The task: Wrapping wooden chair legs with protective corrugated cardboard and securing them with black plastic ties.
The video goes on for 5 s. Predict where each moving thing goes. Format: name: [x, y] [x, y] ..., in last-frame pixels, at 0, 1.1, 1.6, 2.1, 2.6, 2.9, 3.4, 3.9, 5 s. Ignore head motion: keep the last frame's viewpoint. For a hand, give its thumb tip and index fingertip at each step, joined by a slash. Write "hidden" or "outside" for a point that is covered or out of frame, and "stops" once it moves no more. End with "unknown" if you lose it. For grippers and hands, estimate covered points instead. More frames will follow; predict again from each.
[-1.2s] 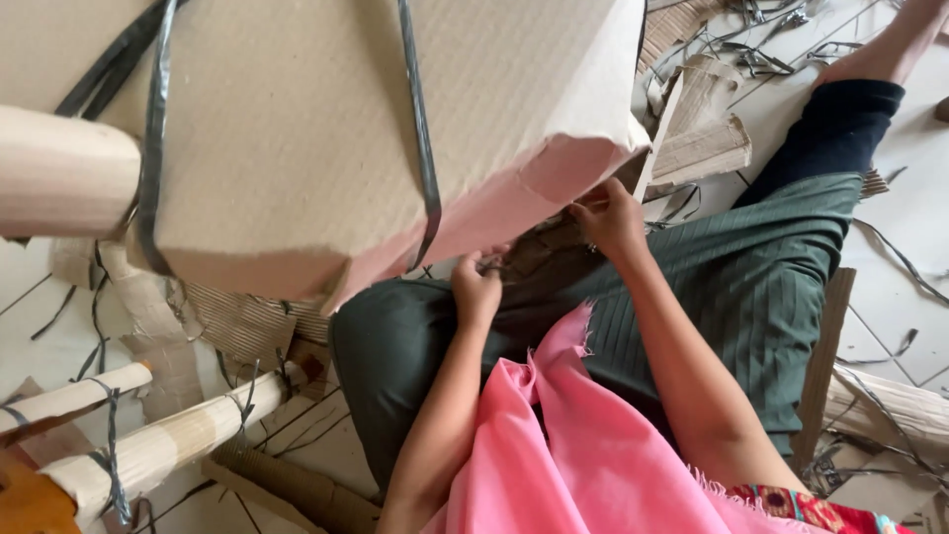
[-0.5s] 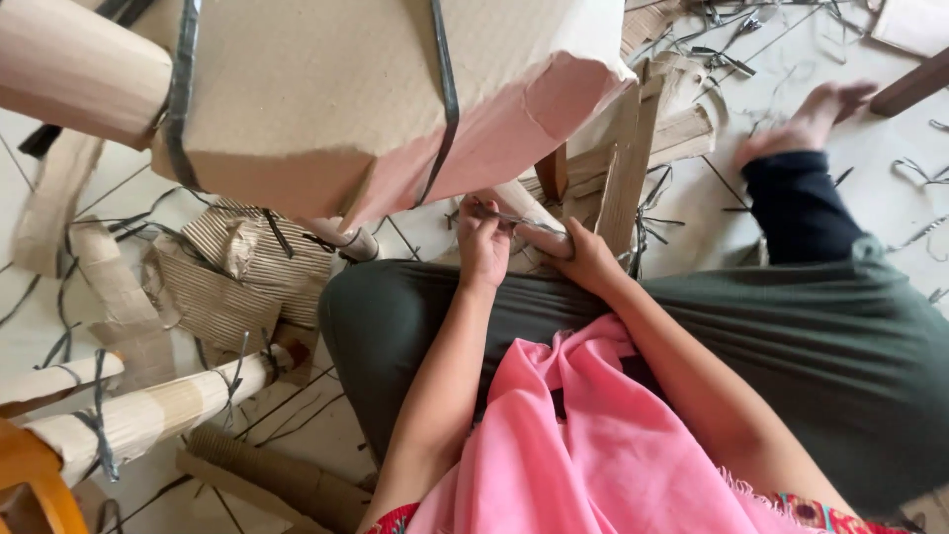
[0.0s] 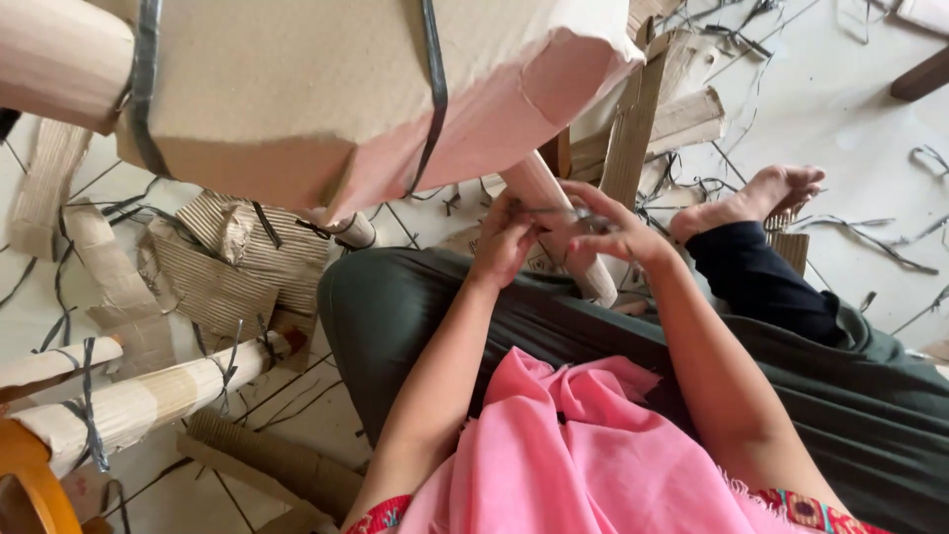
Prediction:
cardboard-wrapped wooden chair: [371, 86] [371, 86] [371, 86] [371, 86] [371, 86] [371, 86] [371, 86] [371, 86] [328, 78]
rolled corrugated cardboard sheet: [560, 225] [726, 102] [666, 123] [645, 123] [593, 156] [592, 149] [596, 141] [584, 147] [542, 135]
black plastic tie: [552, 217] [549, 183] [531, 194] [495, 204] [530, 174] [533, 180] [512, 208] hidden hidden
left hand: [534, 211]/[530, 189] [547, 210]/[527, 166] [531, 217]/[517, 176] [509, 193]/[503, 190] [560, 172]/[545, 134] [558, 177]/[528, 151] [532, 264]/[529, 217] [554, 209]/[545, 197] [532, 211]/[516, 147]
right hand: [560, 257]/[548, 186] [683, 143]/[672, 79] [659, 132]/[628, 107] [616, 147]/[644, 117] [564, 178]/[567, 141] [589, 163]/[593, 136] [569, 173]/[569, 136] [562, 142]/[590, 117] [515, 148]/[547, 109]

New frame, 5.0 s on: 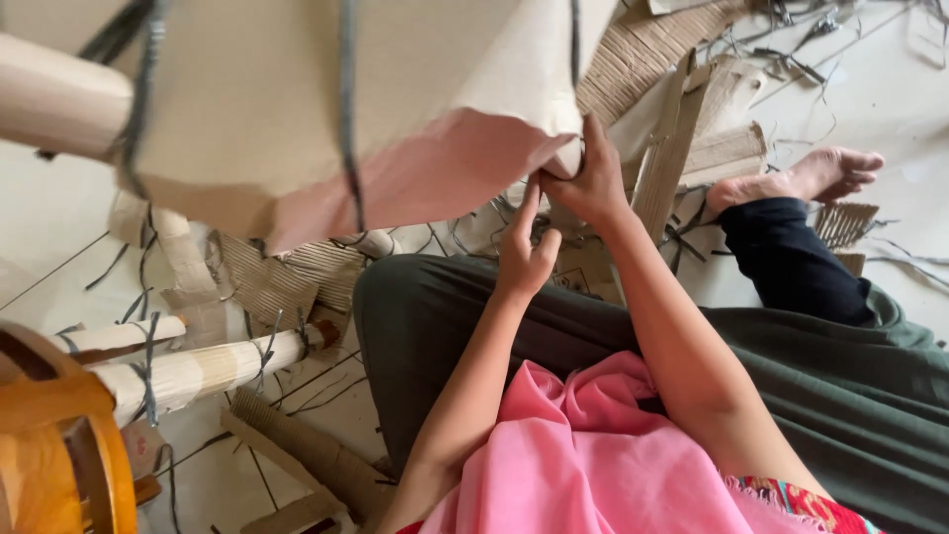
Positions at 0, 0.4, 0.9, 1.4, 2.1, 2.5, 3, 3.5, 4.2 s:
cardboard-wrapped wooden chair: [348, 111] [390, 111] [422, 66] [384, 34] [342, 65] [369, 76] [345, 89] [363, 98] [349, 153]
rolled corrugated cardboard sheet: [564, 160] [558, 216] [545, 222] [506, 199] hidden hidden hidden hidden hidden
left hand: [549, 232]/[536, 171] [405, 236]/[322, 238] [361, 190]/[329, 181] [344, 129]/[263, 134] [512, 217]/[484, 162] [515, 209]/[483, 164] [493, 197]/[454, 168] [495, 208]/[482, 217] [499, 205]/[478, 184]
right hand: [537, 171]/[569, 135] [528, 179]/[543, 165] [539, 173]/[557, 136] [495, 161]/[523, 131] [420, 180]/[456, 136] [442, 182]/[477, 149] [452, 188]/[484, 156] [467, 173]/[494, 161] [562, 230]/[557, 228]

